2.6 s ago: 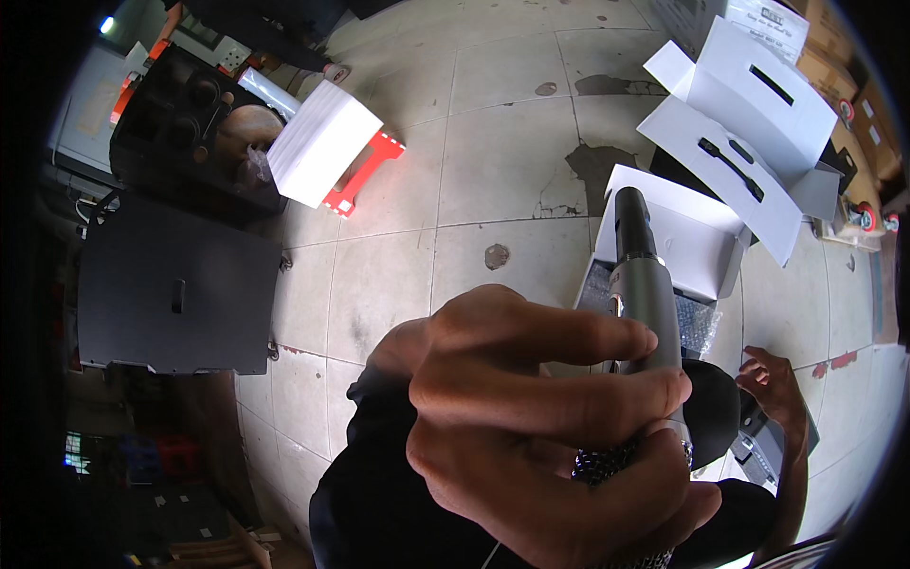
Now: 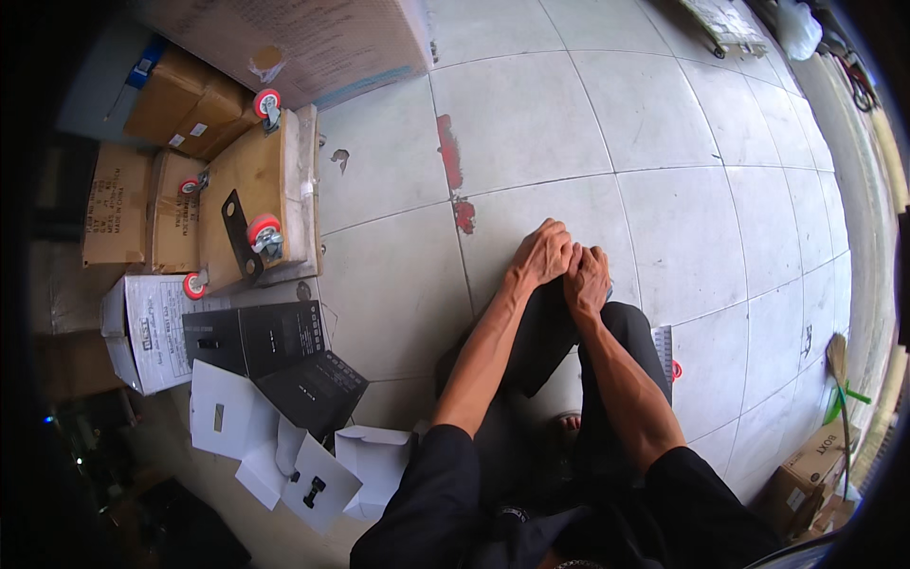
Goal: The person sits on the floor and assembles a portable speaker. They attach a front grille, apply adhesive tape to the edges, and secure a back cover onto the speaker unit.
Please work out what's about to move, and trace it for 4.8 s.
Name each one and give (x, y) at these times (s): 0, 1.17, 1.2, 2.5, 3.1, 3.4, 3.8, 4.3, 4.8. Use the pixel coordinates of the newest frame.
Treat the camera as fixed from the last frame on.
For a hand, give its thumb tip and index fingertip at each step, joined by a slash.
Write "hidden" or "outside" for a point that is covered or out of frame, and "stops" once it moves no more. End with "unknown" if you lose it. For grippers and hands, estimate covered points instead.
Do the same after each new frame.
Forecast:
black portable speaker: (543, 330) (531, 316) (531, 314) (546, 339) (552, 339) (553, 335) (551, 342) (535, 371) (535, 371)
black mesh speaker grille: hidden (541, 307) (538, 307) (525, 296) (531, 296) (532, 294) (536, 307) (429, 397) (432, 414)
left hand: (569, 242)/(561, 247) (565, 332)/(517, 285) (562, 328)/(514, 281) (526, 346)/(473, 305) (524, 346)/(476, 307) (523, 347)/(478, 311) (537, 348)/(484, 302) (413, 435)/(448, 384) (401, 452)/(451, 399)
right hand: (577, 248)/(576, 257) (586, 245)/(586, 244) (581, 243)/(580, 242) (562, 245)/(566, 223) (528, 303)/(528, 306) (526, 304)/(529, 305) (541, 304)/(533, 303) (550, 339)/(540, 312) (531, 369)/(524, 351)

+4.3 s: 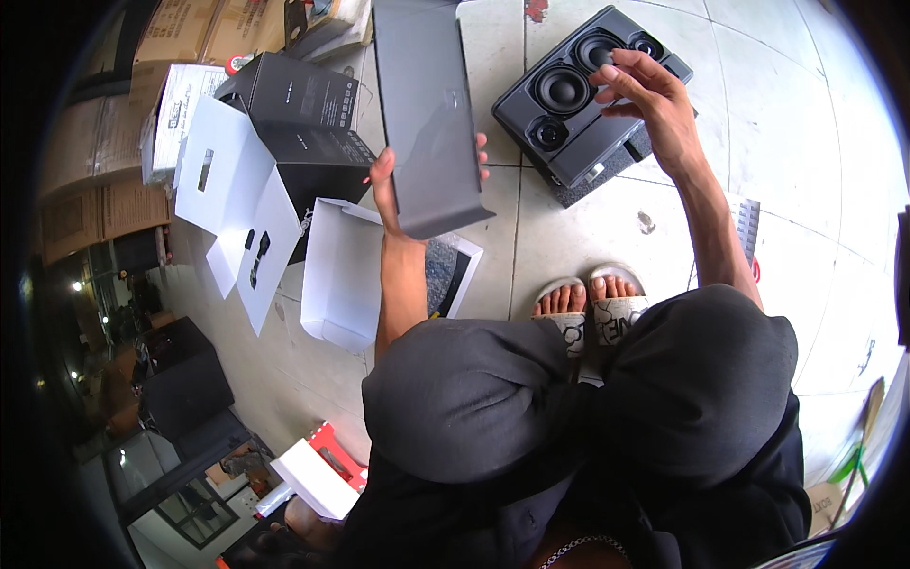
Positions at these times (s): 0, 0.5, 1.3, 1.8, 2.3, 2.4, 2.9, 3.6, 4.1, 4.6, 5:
black mesh speaker grille: (427, 114) (425, 149) (442, 155) (446, 126) (552, 151) (574, 175) (563, 203) (562, 220) stops
left hand: (384, 151)/(462, 120) (366, 196)/(459, 140) (392, 195)/(459, 139) (449, 174)/(434, 137) (536, 256)/(548, 226) (499, 161)/(493, 125) (505, 142)/(507, 127) (473, 143)/(491, 132) (481, 149)/(490, 148) (489, 158)/(508, 154) (502, 156)/(516, 154)
right hand: (610, 71)/(604, 58) (578, 114)/(574, 102) (518, 206)/(507, 178) (555, 158)/(534, 128) (612, 100)/(598, 77) (601, 102)/(589, 78) (562, 135)/(572, 102) (550, 166)/(557, 114) (553, 176)/(566, 125) (556, 168)/(564, 122) (562, 169)/(569, 129)

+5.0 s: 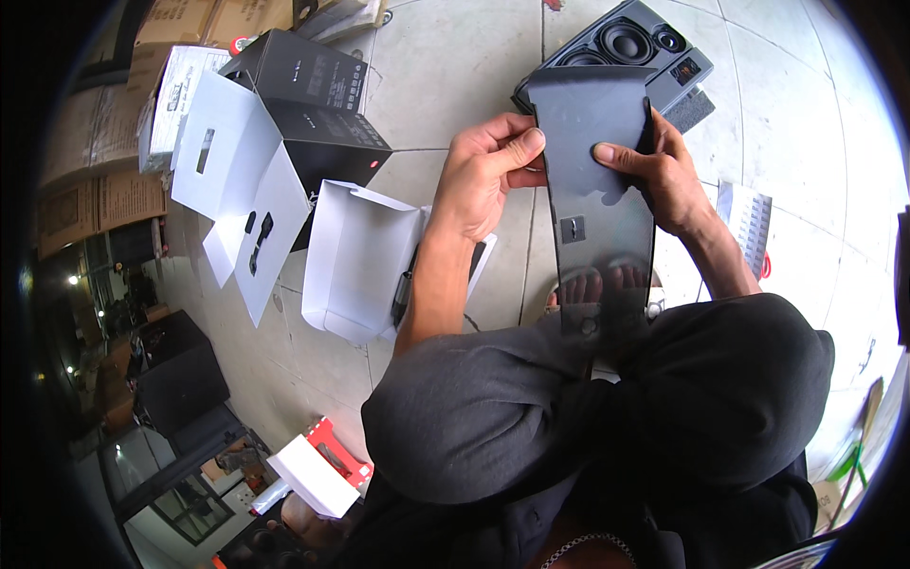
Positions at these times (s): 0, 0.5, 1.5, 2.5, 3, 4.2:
black mesh speaker grille: (600, 206) (602, 200) (608, 193) (617, 182) (448, 147) (394, 296)
left hand: (536, 133)/(549, 132) (537, 136)/(553, 128) (550, 162)/(564, 151) (566, 168)/(586, 161) (415, 185)/(497, 159) (473, 489)/(439, 459)
right hand: (596, 149)/(599, 112) (599, 140)/(602, 107) (608, 127)/(611, 104) (627, 109)/(630, 92) (625, 82)/(632, 69) outside

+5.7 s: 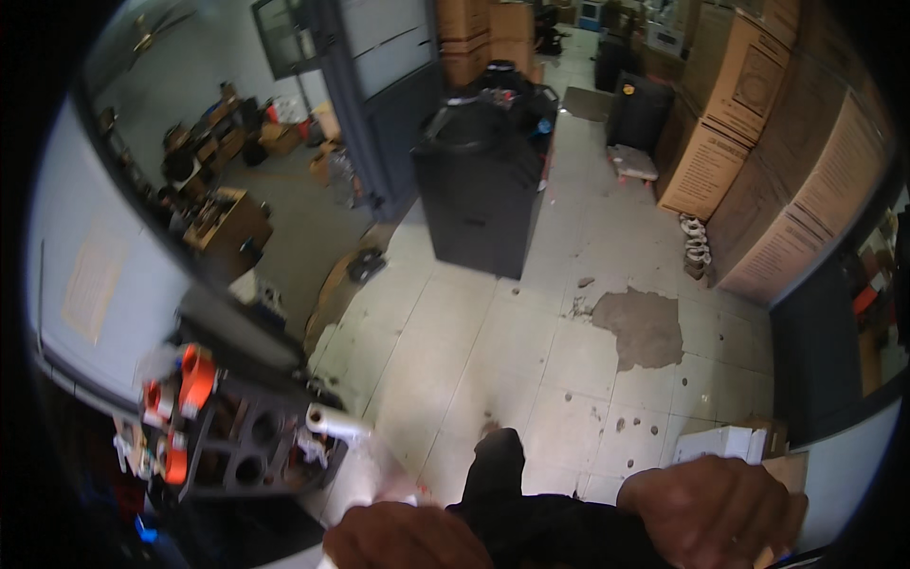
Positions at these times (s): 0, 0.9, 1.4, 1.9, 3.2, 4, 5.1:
roll of black foam tape with yellow backing: hidden hidden (568, 24) hidden (467, 118) (565, 59) (644, 170)
left hand: outside (619, 30)/(618, 37) (572, 17)/(573, 22) (542, 14)/(543, 16) (515, 123)/(518, 128) (582, 115)/(580, 123) (612, 262)/(615, 275)
right hand: outside/(749, 531) (656, 38)/(659, 40) (615, 26)/(616, 25) (526, 38)/(522, 40) (482, 116)/(481, 116) (559, 45)/(556, 47) (655, 92)/(662, 108)

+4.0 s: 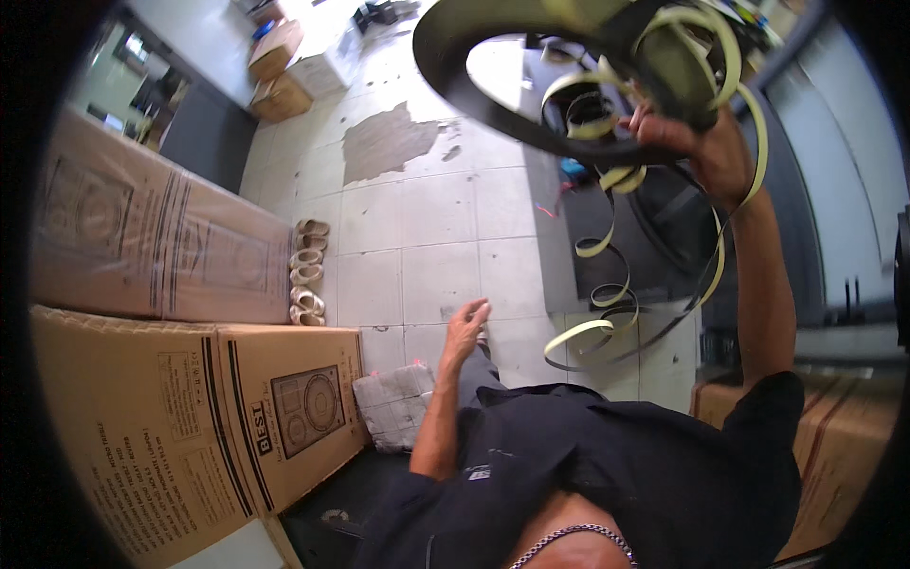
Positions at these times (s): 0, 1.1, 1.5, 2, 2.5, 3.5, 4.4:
roll of black foam tape with yellow backing: (569, 71) outside outside outside outside outside outside
left hand: (481, 306)/(483, 301) outside outside outside outside outside outside
right hand: (654, 133)/(646, 113) outside outside outside outside outside outside

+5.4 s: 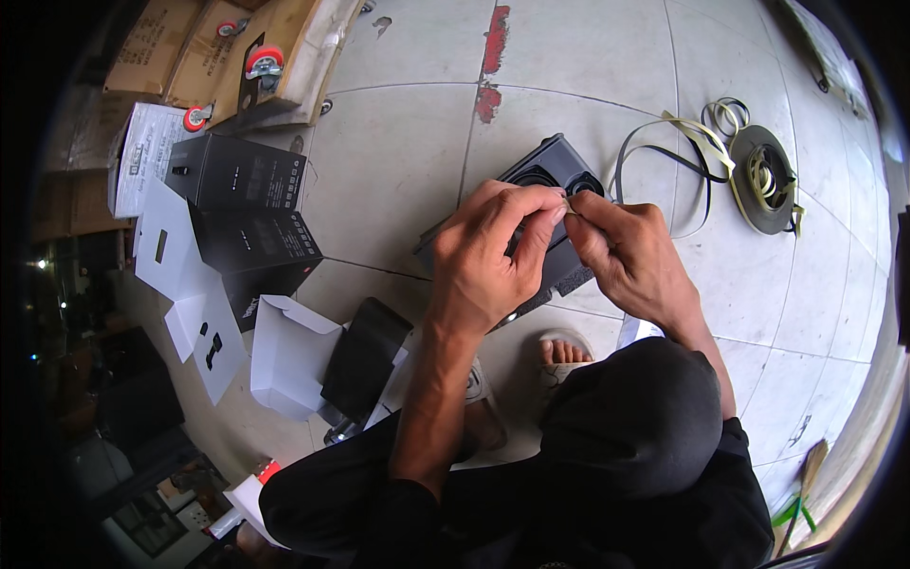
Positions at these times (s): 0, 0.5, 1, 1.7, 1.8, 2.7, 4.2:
short strip of foam tape: (569, 206) (587, 187) (584, 208) (601, 215) (617, 201) (484, 277) (438, 231)
left hand: (551, 205)/(548, 192) (568, 212)/(561, 199) (568, 214)/(566, 207) (561, 239)/(557, 236) (558, 239)/(556, 235) (458, 287)/(459, 290) (425, 243)/(423, 250)
right hand: (577, 226)/(576, 223) (594, 197)/(577, 212) (595, 202)/(587, 222) (626, 228)/(614, 247) (631, 218)/(623, 241) (515, 276)/(514, 266) (455, 226)/(479, 223)

